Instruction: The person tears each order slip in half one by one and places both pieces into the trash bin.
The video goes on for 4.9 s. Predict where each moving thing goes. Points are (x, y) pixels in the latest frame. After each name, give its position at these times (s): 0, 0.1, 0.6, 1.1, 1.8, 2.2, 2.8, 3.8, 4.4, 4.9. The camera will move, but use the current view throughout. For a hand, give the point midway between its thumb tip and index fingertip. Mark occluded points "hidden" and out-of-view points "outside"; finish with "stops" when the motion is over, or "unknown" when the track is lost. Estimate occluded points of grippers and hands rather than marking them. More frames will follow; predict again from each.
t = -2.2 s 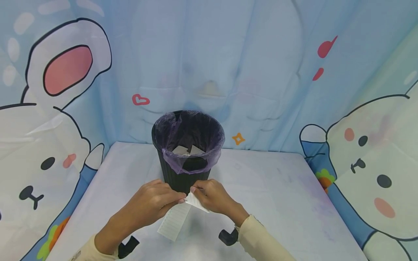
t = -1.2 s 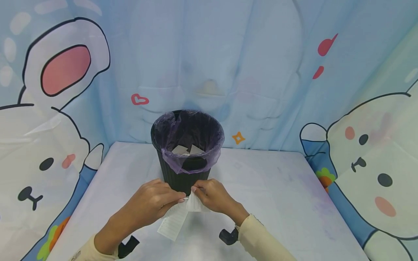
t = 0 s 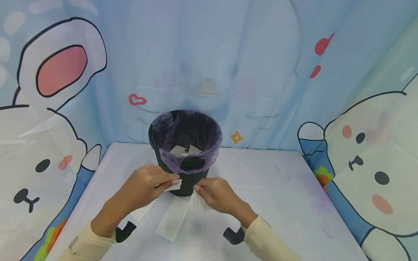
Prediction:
white lined order slip: (174, 186) (172, 181) (165, 155) (167, 141) (170, 138) (172, 141) hidden hidden hidden hidden
torn half of lined slip: (200, 202) (199, 199) (202, 179) (200, 146) (198, 141) hidden hidden hidden hidden hidden
white lined order slip: (141, 210) (141, 210) (141, 210) (141, 210) (141, 210) (141, 210) (141, 210) (141, 210) (141, 210) (151, 194)
left hand: (189, 181) (188, 176) (180, 148) (180, 130) (181, 125) (185, 128) (184, 123) (157, 162) (157, 191) (156, 199)
right hand: (207, 188) (207, 186) (213, 166) (216, 134) (214, 126) (215, 126) (224, 126) (240, 143) (243, 156) (238, 169)

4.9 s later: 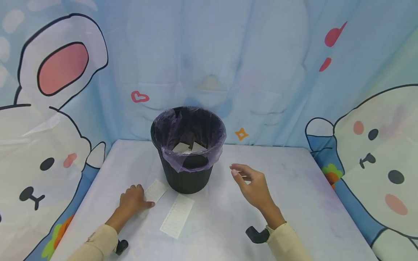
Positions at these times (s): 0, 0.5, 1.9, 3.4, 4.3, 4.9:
white lined order slip: (152, 196) (151, 196) (172, 204) (180, 210) stops
left hand: (160, 197) (159, 196) (183, 193) (196, 198) (200, 197) (199, 196)
right hand: (242, 168) (237, 180) (221, 185) (203, 195) (206, 192) (206, 192)

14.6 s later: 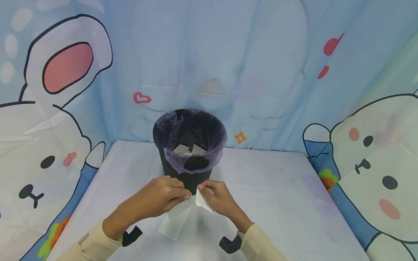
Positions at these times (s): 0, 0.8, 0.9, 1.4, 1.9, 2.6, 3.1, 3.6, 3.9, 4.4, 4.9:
white lined order slip: (187, 204) (186, 204) (186, 204) (185, 203) (185, 204) (181, 205) (180, 170) (176, 138) (171, 131) (175, 138) (175, 137)
torn half of lined slip: hidden hidden hidden hidden hidden (203, 201) (206, 188) (210, 142) (208, 136) (203, 138) hidden
right hand: (211, 187) (210, 187) (211, 187) (211, 187) (212, 186) (213, 187) (216, 176) (225, 134) (224, 127) (217, 129) (220, 127)

